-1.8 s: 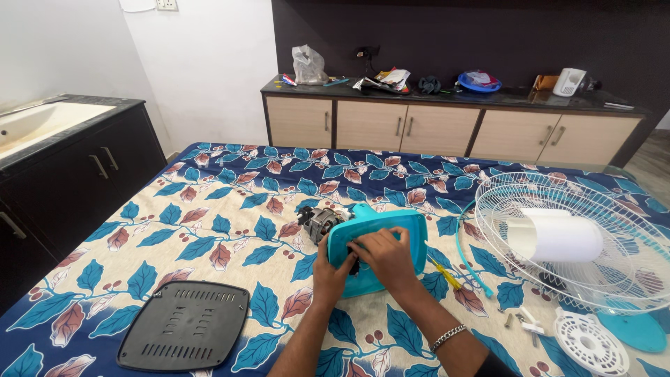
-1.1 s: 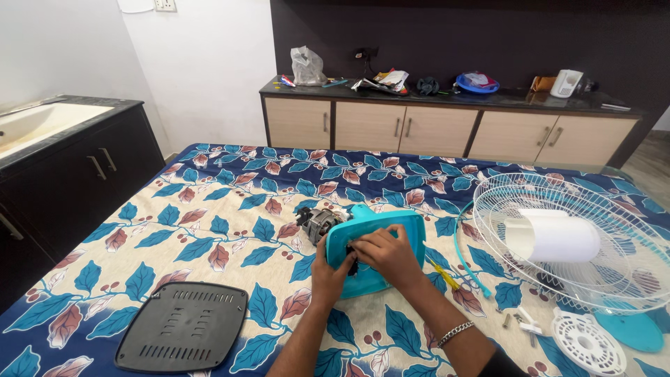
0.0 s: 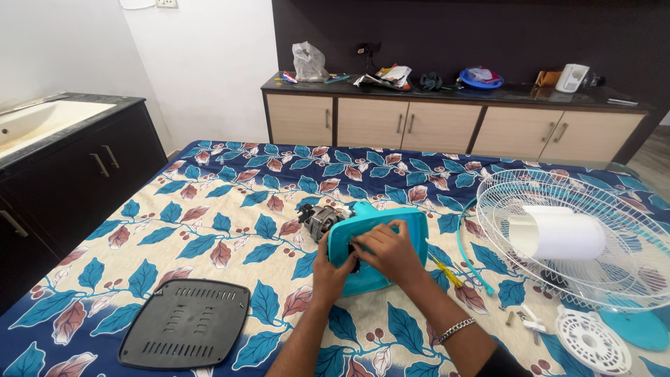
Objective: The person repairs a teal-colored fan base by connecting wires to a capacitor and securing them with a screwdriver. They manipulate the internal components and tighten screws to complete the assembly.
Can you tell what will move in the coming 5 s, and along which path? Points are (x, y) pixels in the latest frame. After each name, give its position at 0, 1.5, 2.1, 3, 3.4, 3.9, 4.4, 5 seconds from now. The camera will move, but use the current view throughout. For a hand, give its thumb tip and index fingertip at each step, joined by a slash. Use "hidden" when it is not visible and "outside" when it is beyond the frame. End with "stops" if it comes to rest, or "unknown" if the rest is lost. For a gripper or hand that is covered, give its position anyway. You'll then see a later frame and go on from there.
yellow screwdriver: (446, 271) (443, 268) (454, 230) (369, 258) (370, 260) (370, 259) (371, 256) (360, 254)
right hand: (354, 250)/(357, 241) (445, 268)/(457, 258) (458, 236)/(452, 232) (365, 269)/(371, 254) (361, 269)/(366, 252) (362, 266)/(368, 251) (361, 263)/(370, 250) (361, 271)/(357, 260)

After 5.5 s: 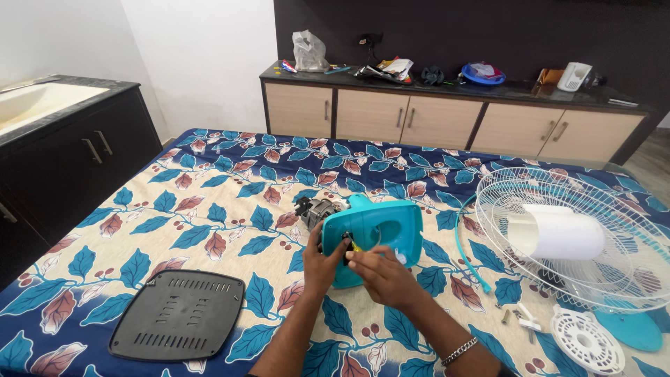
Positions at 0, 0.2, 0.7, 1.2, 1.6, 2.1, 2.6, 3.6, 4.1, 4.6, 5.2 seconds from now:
left hand: (347, 241)/(328, 221) (347, 242)/(327, 220) (346, 242)/(326, 221) (347, 242)/(327, 222) (346, 242)/(327, 222) (345, 242)/(326, 221) (345, 242)/(326, 222) (352, 254)/(326, 220) stops
right hand: (361, 273)/(349, 263) (352, 278)/(345, 267) (348, 274)/(344, 263) (358, 271)/(353, 261) (358, 272)/(352, 262) (358, 275)/(351, 265) (359, 267)/(355, 253) (367, 267)/(355, 256) (370, 262)/(364, 255) (360, 264)/(352, 254) (359, 268)/(346, 261)

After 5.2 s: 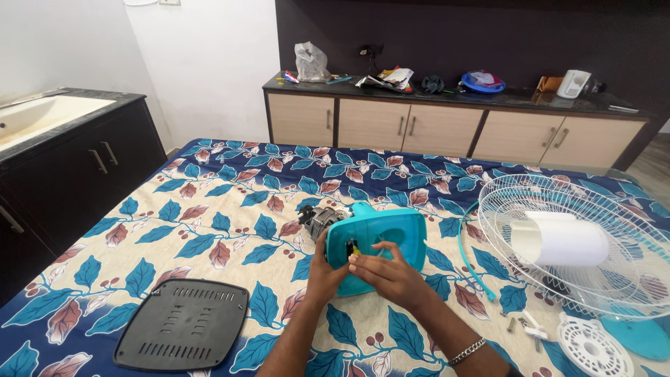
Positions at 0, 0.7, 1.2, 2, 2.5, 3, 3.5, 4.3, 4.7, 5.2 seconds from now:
yellow screwdriver: (357, 252) (360, 252) (356, 252) (382, 257) (451, 278) (455, 271) (455, 281) stops
white capacitor: hidden hidden hidden (403, 270) (403, 270) (403, 270) (403, 270) (417, 272) (432, 262) (422, 262)
left hand: (355, 262)/(331, 228) (354, 260)/(326, 227) (351, 260)/(327, 226) (358, 263)/(329, 224) (355, 263)/(325, 228) (346, 257)/(324, 231) (328, 248)/(311, 231) (371, 289)/(374, 279) (385, 279)/(388, 253) (377, 285)/(382, 275)
right hand: (363, 276)/(350, 269) (367, 278)/(356, 269) (357, 271)/(352, 263) (375, 263)/(386, 248) (434, 260)/(439, 253) (439, 259)/(444, 252) (393, 294)/(394, 265) (401, 281)/(405, 265) (429, 258)/(418, 253) (400, 268)/(416, 237)

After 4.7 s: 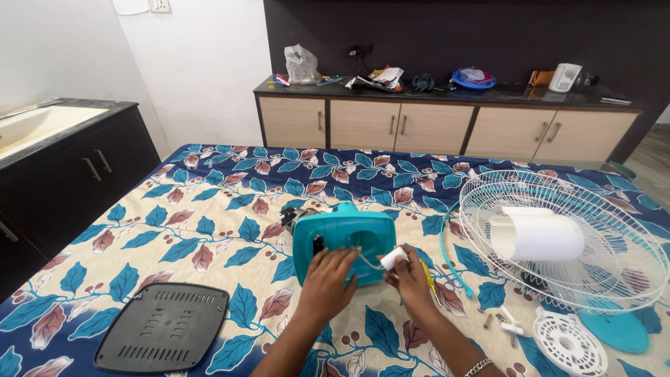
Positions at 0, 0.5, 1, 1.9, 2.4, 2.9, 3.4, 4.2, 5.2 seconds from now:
white capacitor: (394, 258) (383, 258) (354, 251) (351, 250) (350, 256) (358, 249) (353, 254) (344, 252) (349, 257)
left hand: (354, 276)/(357, 250) (347, 282)/(352, 272) (218, 304)/(217, 294) (218, 315)/(220, 310) (265, 285)/(265, 278) (361, 259)/(354, 253) (357, 264)/(355, 257) (350, 260)/(347, 232) (350, 267)/(356, 242)
right hand: (400, 255)/(393, 250) (372, 265)/(388, 234) (355, 261)/(355, 234) (357, 257)/(360, 232) (351, 265)/(355, 244) (365, 261)/(368, 256) (364, 263)/(360, 257) (378, 250)/(374, 242) (363, 266)/(370, 259)

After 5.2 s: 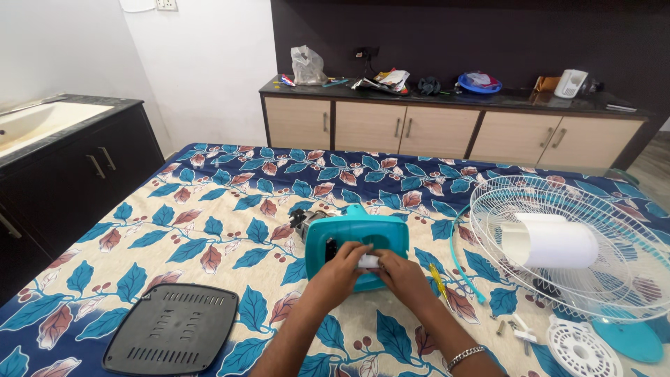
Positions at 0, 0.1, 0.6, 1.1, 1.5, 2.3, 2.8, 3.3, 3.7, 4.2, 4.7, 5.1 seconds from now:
left hand: (364, 272)/(370, 247) (363, 272)/(368, 241) (358, 265)/(362, 244) (356, 262)/(358, 243) stops
right hand: (375, 271)/(382, 264) (376, 268)/(381, 260) (375, 263)/(373, 250) (369, 262)/(370, 249) (368, 262)/(371, 249) (386, 253)/(390, 242) (384, 254)/(378, 239) (375, 257)/(372, 250) (371, 253)/(367, 245) (365, 248)/(370, 245) (364, 246)/(367, 242) (363, 245)/(364, 242)

